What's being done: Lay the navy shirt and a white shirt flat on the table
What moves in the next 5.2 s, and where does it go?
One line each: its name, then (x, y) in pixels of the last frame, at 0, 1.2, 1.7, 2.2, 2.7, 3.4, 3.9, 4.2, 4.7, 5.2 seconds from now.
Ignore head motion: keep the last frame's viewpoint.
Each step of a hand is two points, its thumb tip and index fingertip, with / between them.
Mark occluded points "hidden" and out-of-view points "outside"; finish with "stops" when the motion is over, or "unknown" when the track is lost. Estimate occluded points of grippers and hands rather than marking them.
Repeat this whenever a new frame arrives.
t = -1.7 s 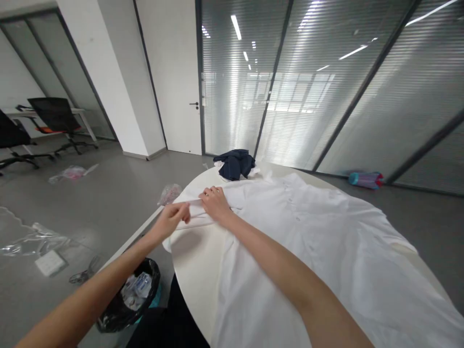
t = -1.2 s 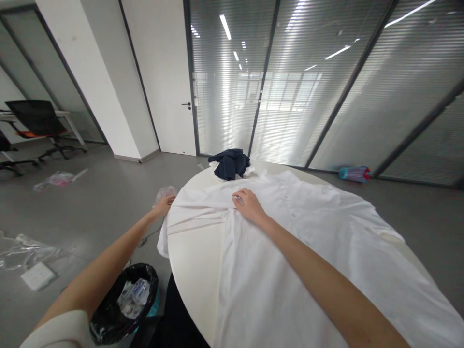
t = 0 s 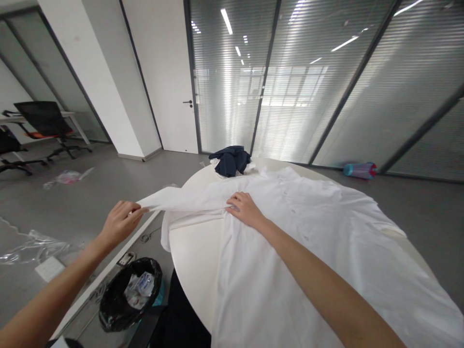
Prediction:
white button-up shirt: (301, 242) (304, 234) (303, 232) (301, 234) (303, 238) (303, 241) (303, 244) (293, 258) (293, 255) (293, 270)
right hand: (226, 209)/(227, 205) (226, 189)/(223, 188) (232, 179)/(231, 178) (218, 212)/(220, 210) (221, 215)/(218, 217) (209, 210)/(212, 211) (210, 212)/(212, 213) (261, 189)/(259, 187) (333, 218)/(334, 209) (415, 333)/(403, 307)

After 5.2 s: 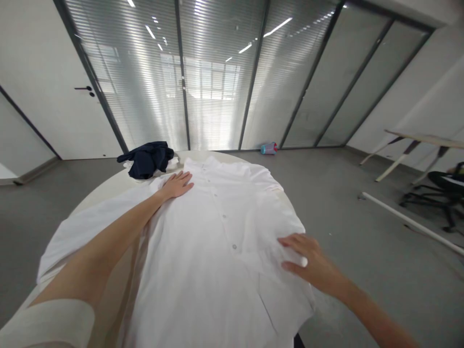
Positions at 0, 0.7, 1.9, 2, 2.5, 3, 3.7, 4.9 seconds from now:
white button-up shirt: (221, 246) (214, 227) stops
navy short-sleeve shirt: (149, 159) (149, 159) (153, 153) (153, 153) (137, 129) (174, 202) (178, 218) (164, 232)
left hand: (192, 184)/(192, 176) (191, 184)/(193, 178) (155, 159)/(153, 159) (153, 158)/(152, 159) (98, 109)/(101, 109) (126, 173)/(124, 173) (125, 180)/(118, 172) (166, 235)/(163, 213)
right hand: (282, 252)/(278, 239) (279, 330)/(272, 332) (228, 193)/(228, 187) (228, 193)/(228, 187) (229, 194)/(229, 187) (204, 188)/(202, 185) (216, 205)/(215, 196) (146, 222)/(143, 227)

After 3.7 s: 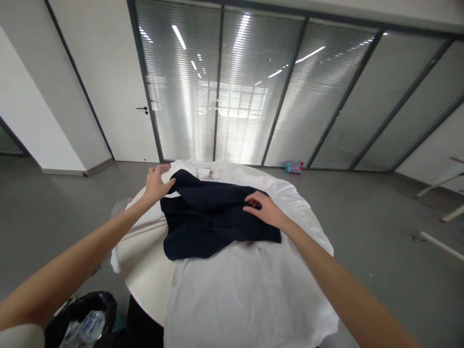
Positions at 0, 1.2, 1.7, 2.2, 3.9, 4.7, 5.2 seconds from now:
navy short-sleeve shirt: (214, 215) (207, 220) (211, 232) (199, 247) (218, 245) (226, 245) (227, 228)
left hand: (180, 178)/(175, 171) (210, 223)/(206, 207) unknown
right hand: (246, 208)/(246, 201) (212, 203)/(205, 208) (194, 207)/(180, 206) (194, 231)/(183, 228) (257, 182)/(257, 181) (252, 187)/(253, 187) (245, 168)/(247, 168)

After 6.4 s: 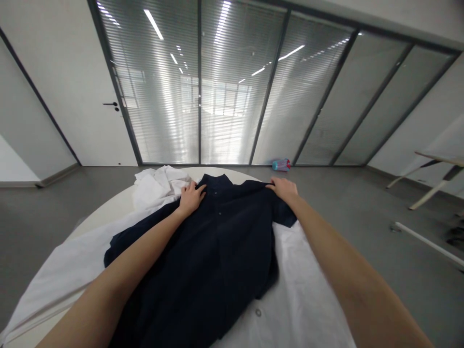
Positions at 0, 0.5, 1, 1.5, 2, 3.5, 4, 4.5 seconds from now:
navy short-sleeve shirt: (210, 256) (208, 255) (206, 255) (208, 257) (203, 250) outside (235, 315) (229, 273)
left hand: (204, 192)/(205, 185) (167, 212)/(166, 206) (137, 222)/(135, 219) (126, 238)/(122, 235) outside unknown

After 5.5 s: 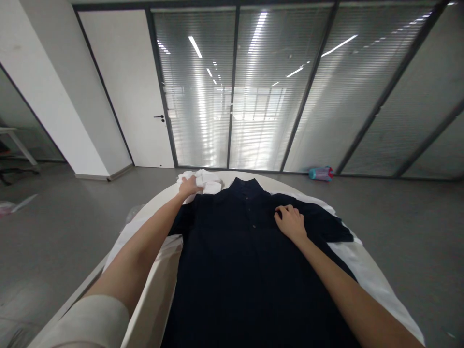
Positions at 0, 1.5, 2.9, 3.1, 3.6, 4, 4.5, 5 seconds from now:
white long-sleeve shirt: (202, 182) (255, 252) outside outside (232, 315) (234, 299) (231, 308) (233, 306)
left hand: (203, 181)/(197, 178) (150, 261)/(149, 244) outside/(252, 324) outside/(233, 319) (123, 246)/(111, 237) (138, 257)/(135, 237) (193, 245)/(195, 236) (202, 235)/(190, 233)

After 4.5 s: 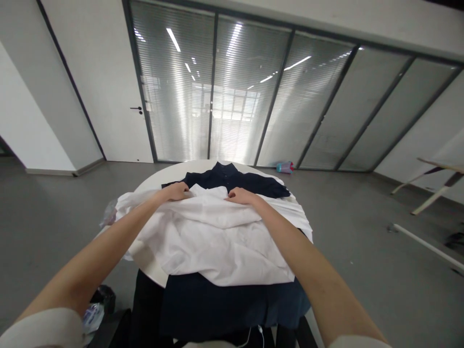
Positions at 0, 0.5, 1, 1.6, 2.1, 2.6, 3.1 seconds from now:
white long-sleeve shirt: (218, 237) (218, 236) (223, 234) (226, 222) (226, 220) (241, 226) (242, 224)
left hand: (191, 199)/(191, 197) (196, 194)/(187, 195) (202, 174)/(200, 172) (216, 163)/(213, 161) (215, 169)/(211, 165) (247, 175)/(248, 173) (243, 171)/(241, 168)
right hand: (225, 200)/(228, 200) (234, 208)/(231, 208) (236, 185)/(234, 185) (239, 164)/(243, 167) (244, 175)/(248, 177) (302, 203)/(306, 211) (311, 174)/(313, 176)

